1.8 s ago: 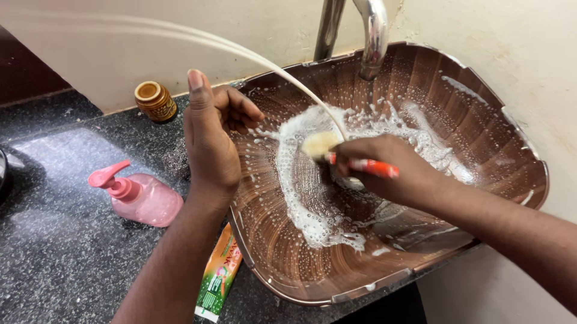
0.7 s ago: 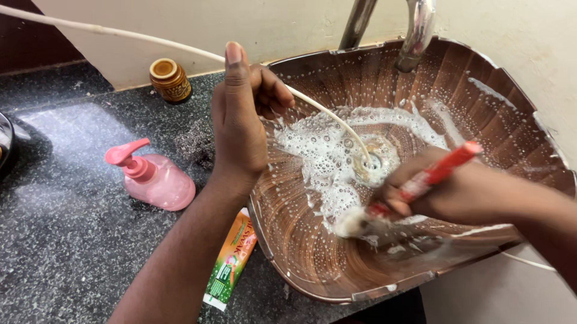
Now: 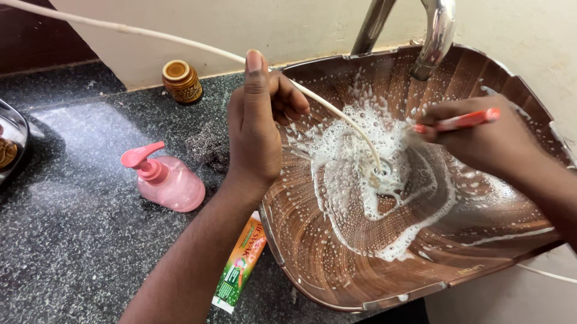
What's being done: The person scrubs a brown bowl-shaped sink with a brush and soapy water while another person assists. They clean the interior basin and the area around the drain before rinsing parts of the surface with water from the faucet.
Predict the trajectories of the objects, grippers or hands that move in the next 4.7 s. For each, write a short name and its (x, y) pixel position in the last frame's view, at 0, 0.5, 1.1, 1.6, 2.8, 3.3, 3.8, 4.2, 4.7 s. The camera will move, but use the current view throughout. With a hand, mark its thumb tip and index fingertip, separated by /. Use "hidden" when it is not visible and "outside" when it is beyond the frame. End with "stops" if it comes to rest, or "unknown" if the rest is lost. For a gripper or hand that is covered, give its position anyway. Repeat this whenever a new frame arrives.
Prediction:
red-handled paintbrush: (444, 125) (449, 178) (453, 192) (410, 124) (424, 123) (481, 82) (551, 148) (454, 195) (516, 169)
thin white hose: (230, 56) (231, 70) (235, 57) (234, 55) (234, 63) (235, 61) (243, 61) (241, 62) (247, 61)
left hand: (244, 56)/(298, 114) (247, 58)/(301, 113) (247, 55)/(304, 113) (245, 55)/(299, 113) (249, 60)/(301, 114) (248, 55)/(303, 112) (251, 53)/(305, 109) (251, 53)/(302, 111) (263, 53)/(308, 113)
right hand: (426, 132)/(430, 126) (431, 185)/(435, 192) (429, 203)/(428, 202) (398, 132)/(393, 128) (411, 130)/(407, 127) (479, 91)/(466, 81) (546, 164)/(536, 156) (432, 228)/(443, 223) (515, 180)/(526, 190)

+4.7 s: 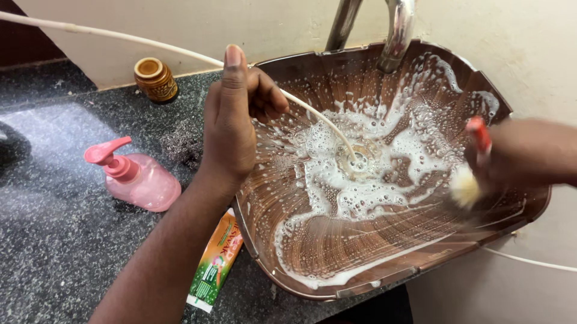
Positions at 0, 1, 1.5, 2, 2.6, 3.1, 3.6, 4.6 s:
red-handled paintbrush: (478, 160) (392, 150) (341, 152) (394, 140) (388, 110) (358, 143) (355, 148) (385, 157)
thin white hose: (209, 59) (207, 62) (265, 34) (215, 57) (214, 71) (220, 73) (223, 54) (229, 71)
left hand: (222, 51)/(275, 110) (216, 57)/(273, 112) (220, 59)/(274, 115) (224, 62)/(277, 114) (225, 60)/(277, 115) (232, 63)/(278, 115) (233, 62)/(277, 118) (239, 64)/(278, 118)
right hand: (477, 171)/(488, 180) (392, 174)/(382, 171) (347, 153)/(327, 147) (396, 134)/(412, 146) (395, 120)/(411, 126) (334, 155)/(333, 147) (342, 150)/(333, 144) (380, 184)/(379, 180)

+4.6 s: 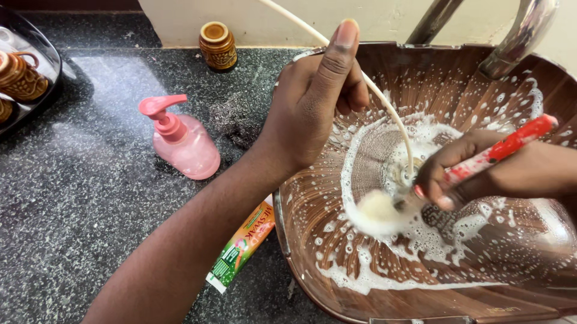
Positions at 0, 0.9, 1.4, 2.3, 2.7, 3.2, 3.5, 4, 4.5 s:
red-handled paintbrush: (455, 175) (508, 82) (552, 42) outside outside outside (524, 79) (492, 90) (526, 147)
thin white hose: (317, 36) (320, 36) (321, 36) (319, 32) (318, 29) (322, 30) (324, 31) (326, 42) (324, 51)
left hand: (341, 26)/(354, 106) (346, 22)/(360, 104) (343, 25)/(360, 104) (353, 20)/(361, 108) (357, 24)/(366, 110) (364, 23)/(364, 109) (371, 22)/(363, 111) (375, 28)/(363, 108) (377, 34)/(364, 115)
right hand: (442, 204)/(441, 200) (468, 85)/(472, 75) (532, 51)/(535, 53) outside outside (567, 88)/(569, 72) (499, 88)/(491, 87) (474, 104)/(474, 105) (509, 148)/(525, 151)

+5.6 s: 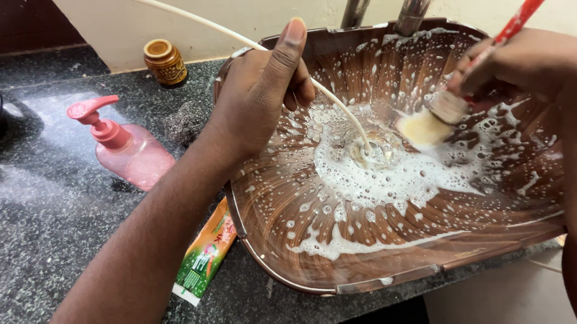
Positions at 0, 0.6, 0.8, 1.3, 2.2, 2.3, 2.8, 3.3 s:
red-handled paintbrush: (473, 70) (479, 37) (482, 61) (460, 30) (429, 101) (427, 103) (399, 120) (490, 59)
thin white hose: (251, 42) (245, 32) (238, 24) (248, 30) (243, 27) (236, 26) (232, 22) (243, 27)
left hand: (293, 20)/(304, 102) (302, 24)/(307, 105) (310, 29)/(309, 107) (322, 40)/(310, 110) (327, 43)/(311, 111) (326, 46)/(311, 113) (330, 56)/(309, 115) (335, 57)/(314, 112)
right hand: (457, 86)/(456, 84) (454, 52)/(457, 51) (474, 80)/(465, 82) (439, 33)/(438, 31) (422, 133)/(427, 127) (420, 143)/(416, 136) (388, 147)/(387, 149) (486, 64)/(486, 69)

